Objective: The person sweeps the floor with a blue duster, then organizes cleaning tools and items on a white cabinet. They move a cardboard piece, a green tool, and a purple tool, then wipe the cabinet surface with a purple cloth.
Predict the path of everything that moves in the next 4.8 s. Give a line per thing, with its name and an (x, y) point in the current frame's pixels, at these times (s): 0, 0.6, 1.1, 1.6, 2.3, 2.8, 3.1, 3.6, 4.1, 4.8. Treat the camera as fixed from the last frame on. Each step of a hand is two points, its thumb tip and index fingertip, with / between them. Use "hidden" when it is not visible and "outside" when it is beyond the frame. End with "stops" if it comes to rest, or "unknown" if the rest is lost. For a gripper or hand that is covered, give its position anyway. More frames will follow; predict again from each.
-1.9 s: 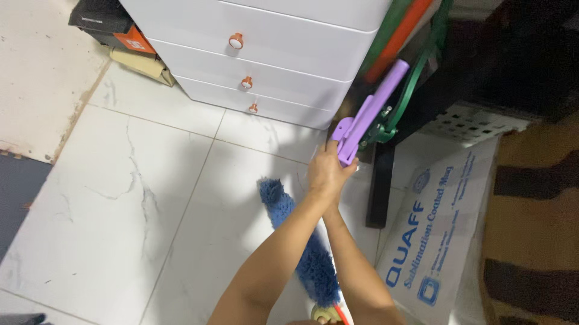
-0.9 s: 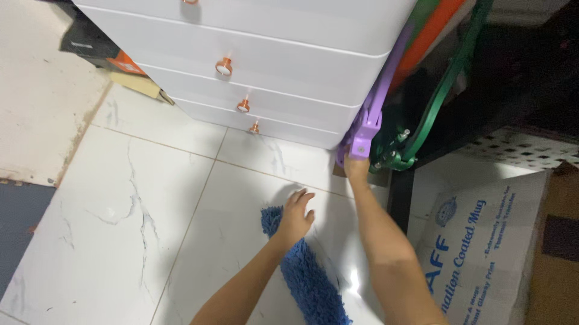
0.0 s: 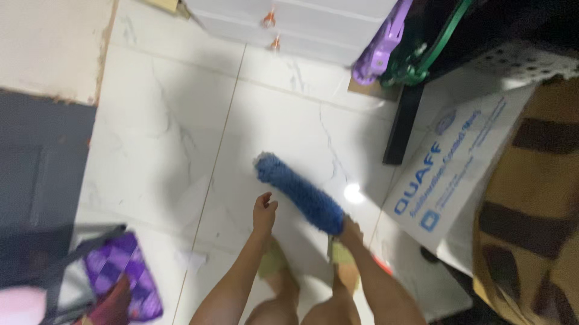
blue duster with orange handle: (306, 197) (324, 229) outside outside outside outside outside outside outside outside
clear plastic scrap: hidden hidden hidden hidden hidden (367, 323) outside outside outside outside
left hand: (276, 204)/(269, 194) (324, 263)/(319, 244) outside outside outside outside outside outside outside outside
right hand: (330, 225)/(340, 216) (351, 279)/(349, 239) outside outside outside outside outside outside outside outside

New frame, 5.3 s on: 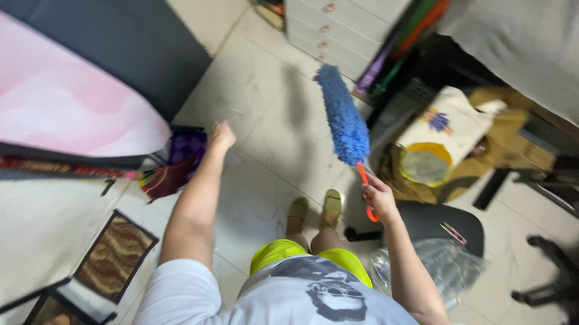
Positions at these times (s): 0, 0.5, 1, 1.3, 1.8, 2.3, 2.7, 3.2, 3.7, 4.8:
blue duster with orange handle: (344, 119) (470, 142) (491, 112) (491, 112) hidden hidden hidden hidden hidden hidden
left hand: (230, 130)/(229, 124) (294, 172)/(287, 161) (280, 134)/(275, 125) (263, 101)/(260, 92) outside outside outside outside outside outside
right hand: (365, 187)/(365, 174) (406, 192)/(411, 192) (390, 142)/(394, 145) outside outside outside outside outside outside outside

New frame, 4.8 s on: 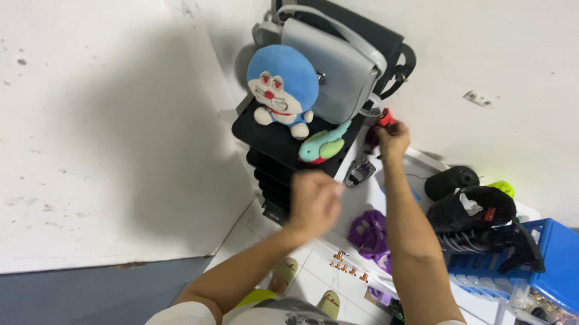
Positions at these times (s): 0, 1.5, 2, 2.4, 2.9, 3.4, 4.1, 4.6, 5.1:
red action figure: (384, 126) (384, 135) (342, 108) (341, 108) (339, 113) (343, 130) (348, 142) (337, 135) (337, 133)
green plush bird: (323, 145) (350, 214) (340, 212) stops
left hand: (337, 198)/(341, 184) (346, 241)/(345, 215) (311, 153)/(317, 138) (312, 152)/(316, 136) (315, 155)/(316, 137) (347, 143)/(337, 124) (353, 154)/(349, 140) (341, 143)/(335, 130) (335, 141)/(336, 126)
right hand: (378, 127)/(387, 124) (382, 151)/(397, 134) (334, 120)/(350, 102) (332, 120)/(345, 102) (329, 125)/(346, 104) (340, 152)/(346, 137) (328, 179)/(333, 166) (328, 180)/(337, 159) (328, 174)/(338, 162)

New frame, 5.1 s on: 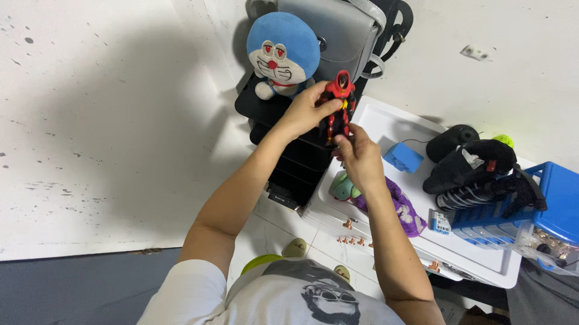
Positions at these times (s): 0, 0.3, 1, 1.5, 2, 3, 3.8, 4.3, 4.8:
red action figure: (340, 104) (337, 98) (357, 97) (365, 97) (421, 106) (389, 103) (384, 108) (380, 105) (380, 105)
silver and purple toy car: (354, 154) (354, 154) (354, 154) (354, 154) (364, 143) (379, 128) (377, 124) stops
small blue box: (404, 157) (404, 157) (404, 157) (404, 157) (404, 157) (404, 157) (404, 157) (403, 158) (425, 211)
left hand: (342, 104)/(341, 90) (335, 98)/(334, 83) (357, 94)/(351, 82) (365, 98)/(361, 79) (419, 111)/(415, 84) (381, 145)/(389, 137) (375, 143)/(386, 131) (370, 144)/(382, 126) (373, 148)/(380, 129)
right hand: (337, 137)/(346, 126) (333, 137)/(348, 118) (343, 134)/(351, 121) (353, 131)/(362, 116) (409, 127)/(418, 118) (389, 116)/(394, 110) (385, 117)/(392, 116) (406, 166)/(408, 143) (412, 222)/(435, 200)

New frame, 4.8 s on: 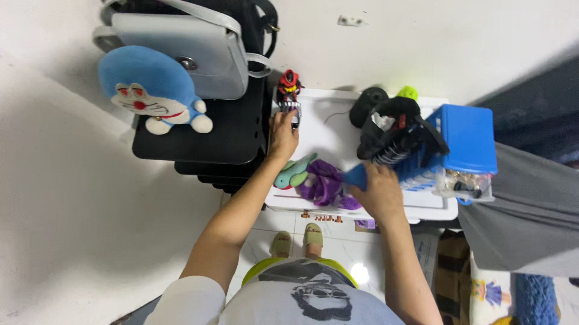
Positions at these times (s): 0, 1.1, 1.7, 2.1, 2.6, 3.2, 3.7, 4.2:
small blue box: (356, 177) hidden hidden hidden (392, 168) stops
black fabric pouch: (389, 125) (344, 138) (337, 96) (341, 83) (343, 85) (336, 85) stops
black thread cone: (368, 105) (368, 105) (368, 105) (368, 105) (381, 102) (336, 126) (320, 121) (320, 121)
left hand: (298, 131)/(297, 111) (334, 123)/(329, 124) (325, 80)/(323, 78) (349, 99)/(347, 80) (346, 94)/(349, 79) (330, 114)/(331, 93) (331, 160)/(330, 140) (420, 168)/(412, 140)
right hand: (352, 189)/(364, 161) (352, 160)/(373, 139) (339, 110)/(363, 91) (339, 106)/(360, 86) (364, 108)/(406, 96) (325, 137)/(343, 118) (341, 160)/(352, 134) (487, 218)/(522, 164)

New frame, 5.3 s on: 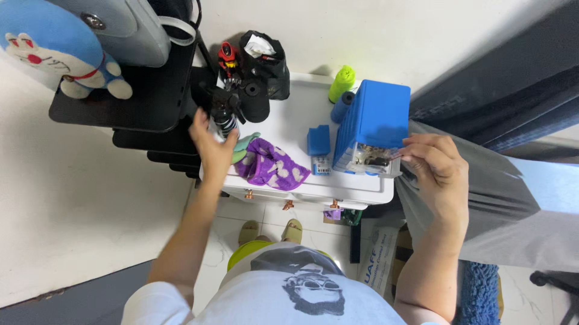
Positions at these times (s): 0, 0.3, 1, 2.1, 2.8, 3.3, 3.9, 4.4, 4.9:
blue mini drawer organizer: (373, 126) (373, 126) (382, 123) (381, 124) (380, 124) (380, 124) (375, 128) (401, 109) (327, 59)
left hand: (236, 132)/(205, 112) (321, 169)/(320, 149) (372, 158)/(373, 153) (363, 170)/(380, 166) (373, 154)/(383, 121) (369, 167)/(372, 151) (358, 170)/(348, 124) (360, 153)/(355, 119) (301, 100)/(293, 64)
right hand: (398, 154)/(402, 149) (398, 148)/(400, 141) (391, 155)/(399, 148) (397, 172)/(394, 158) (392, 159)/(400, 133) (390, 168)/(402, 137) (377, 172)/(408, 137) (385, 160)/(402, 143) (322, 104)/(333, 83)

